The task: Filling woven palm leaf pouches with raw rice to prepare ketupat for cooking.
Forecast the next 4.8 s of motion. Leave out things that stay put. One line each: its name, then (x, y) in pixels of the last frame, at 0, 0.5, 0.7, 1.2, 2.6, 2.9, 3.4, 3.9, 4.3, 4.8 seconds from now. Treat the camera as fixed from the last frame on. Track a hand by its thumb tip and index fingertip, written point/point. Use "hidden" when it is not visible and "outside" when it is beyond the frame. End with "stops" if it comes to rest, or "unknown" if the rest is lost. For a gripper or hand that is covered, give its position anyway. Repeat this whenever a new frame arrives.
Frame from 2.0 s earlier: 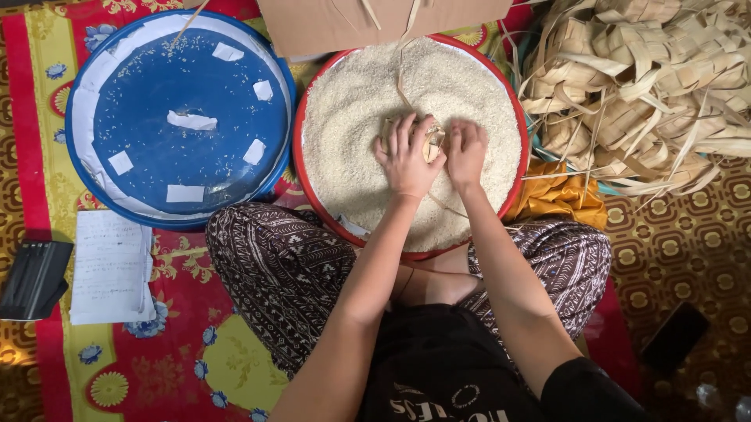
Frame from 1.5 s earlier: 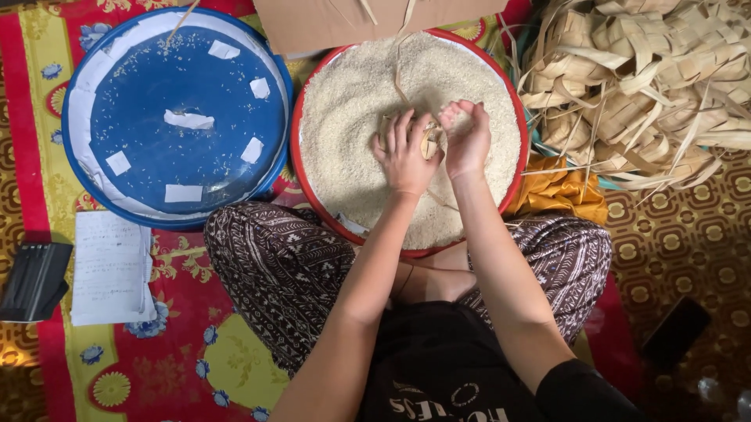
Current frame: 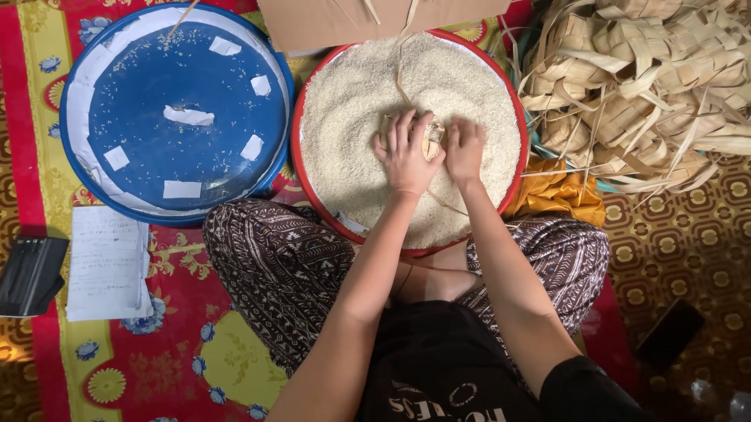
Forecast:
right hand: (452, 125)/(451, 118) (479, 100)/(458, 97) (441, 103)/(423, 110) (473, 126)/(460, 122) (459, 98)/(436, 103) (457, 115)/(456, 110) (484, 104)/(466, 100) (449, 130)/(449, 125) (484, 104)/(470, 99) (445, 132)/(444, 124)

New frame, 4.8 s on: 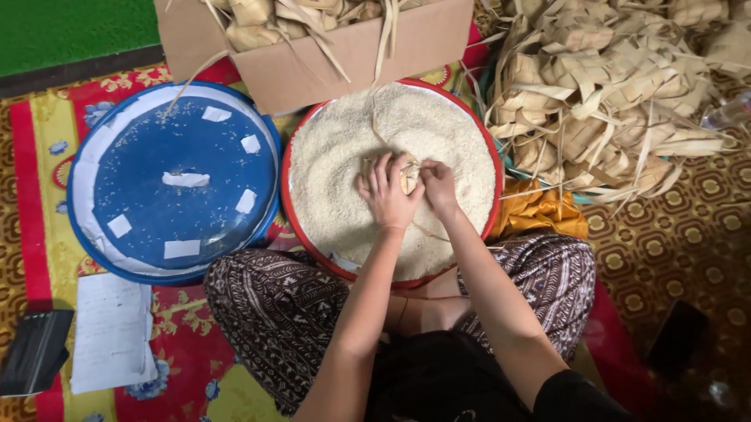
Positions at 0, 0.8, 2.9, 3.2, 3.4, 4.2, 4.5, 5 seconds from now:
right hand: (422, 169)/(420, 163) (428, 155)/(429, 148) unknown

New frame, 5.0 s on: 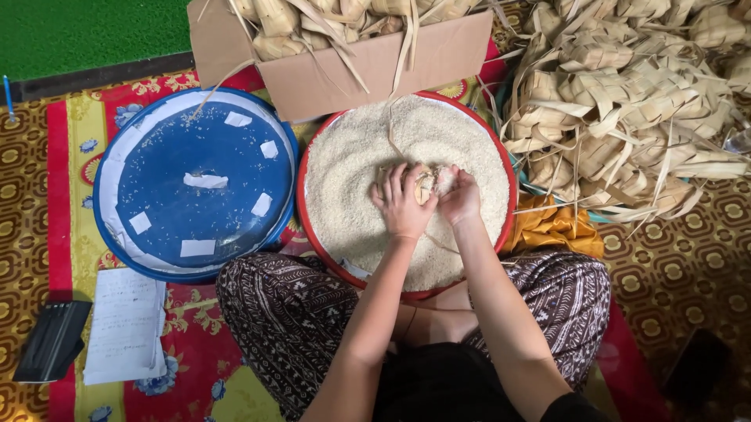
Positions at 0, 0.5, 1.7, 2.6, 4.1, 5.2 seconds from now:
woven palm leaf pouch: (412, 184) (409, 186) (403, 168) (408, 177) (411, 176) (405, 184)
left hand: (430, 190)/(420, 165) (429, 191)/(418, 165) (420, 176)/(406, 150) (435, 184)/(423, 164) (416, 154)/(414, 134) (428, 187)/(416, 164)
right hand: (462, 169)/(453, 162) (440, 158)/(431, 153) (424, 189)/(435, 178) (425, 189)/(431, 179) (431, 189)/(431, 183) (465, 141)/(448, 147)

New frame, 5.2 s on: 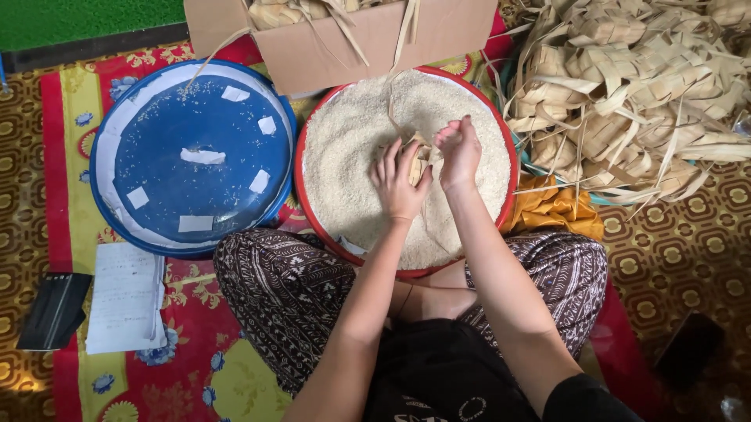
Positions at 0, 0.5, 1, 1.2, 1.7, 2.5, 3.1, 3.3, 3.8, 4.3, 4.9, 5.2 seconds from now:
left hand: (431, 165)/(418, 141) (430, 165)/(418, 141) (432, 166)/(420, 141) (435, 169)/(421, 141) (484, 135)/(465, 119) (474, 137)/(470, 125) (435, 169)/(423, 141) stops
right hand: (471, 117)/(452, 124) (453, 149)/(447, 149) (478, 99)/(457, 131) (451, 108)/(430, 120) (469, 139)/(466, 133) (452, 140)/(447, 135) (468, 123)/(456, 122) (457, 122)/(445, 120) (466, 149)/(457, 144) (457, 132)/(444, 136) (456, 138)/(446, 137) (439, 160)/(437, 154)

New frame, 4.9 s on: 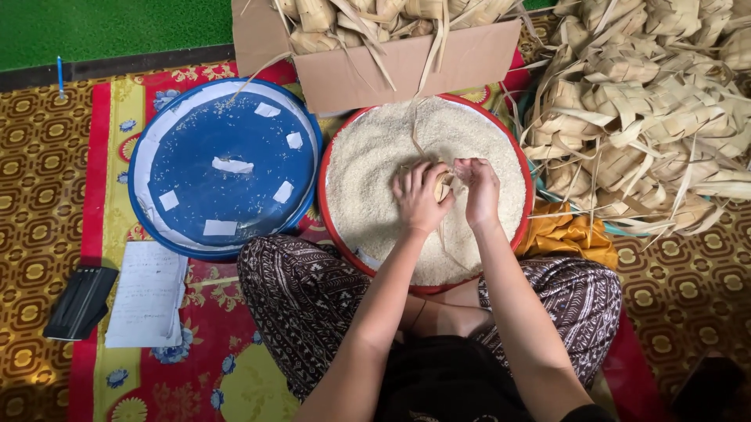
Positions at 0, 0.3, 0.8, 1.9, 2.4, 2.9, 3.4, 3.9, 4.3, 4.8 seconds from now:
left hand: (450, 192)/(445, 165) (451, 192)/(446, 164) (451, 190)/(446, 164) (456, 181)/(460, 165) (455, 194)/(452, 177) stops
right hand: (476, 162)/(466, 160) (458, 183)/(456, 177) (459, 183)/(455, 179) (503, 157)/(492, 156) (469, 180)/(470, 178) (473, 159)/(463, 155) (487, 178)/(481, 170) (482, 173)/(479, 170) (490, 167)/(482, 160) (463, 181)/(462, 178)

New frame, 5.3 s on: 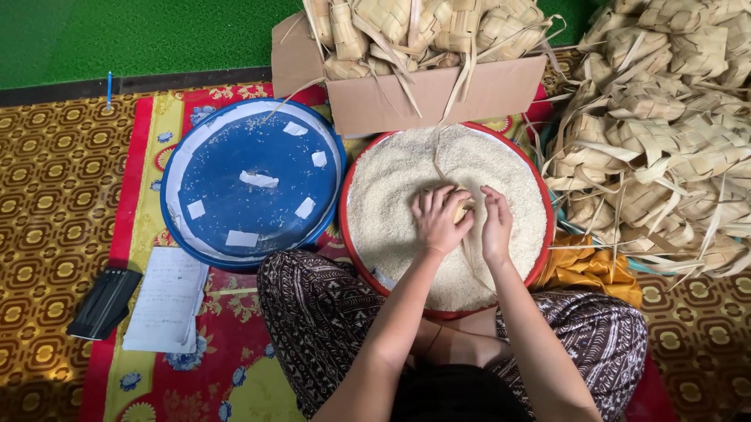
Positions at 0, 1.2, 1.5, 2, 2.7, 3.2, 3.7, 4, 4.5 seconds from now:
right hand: (489, 197)/(481, 187) (475, 222)/(469, 211) (475, 222)/(468, 212) (474, 222)/(467, 213) (474, 221)/(467, 213) (474, 221)/(467, 213) (533, 192)/(518, 177) (501, 154)/(493, 143) (493, 162)/(486, 156)

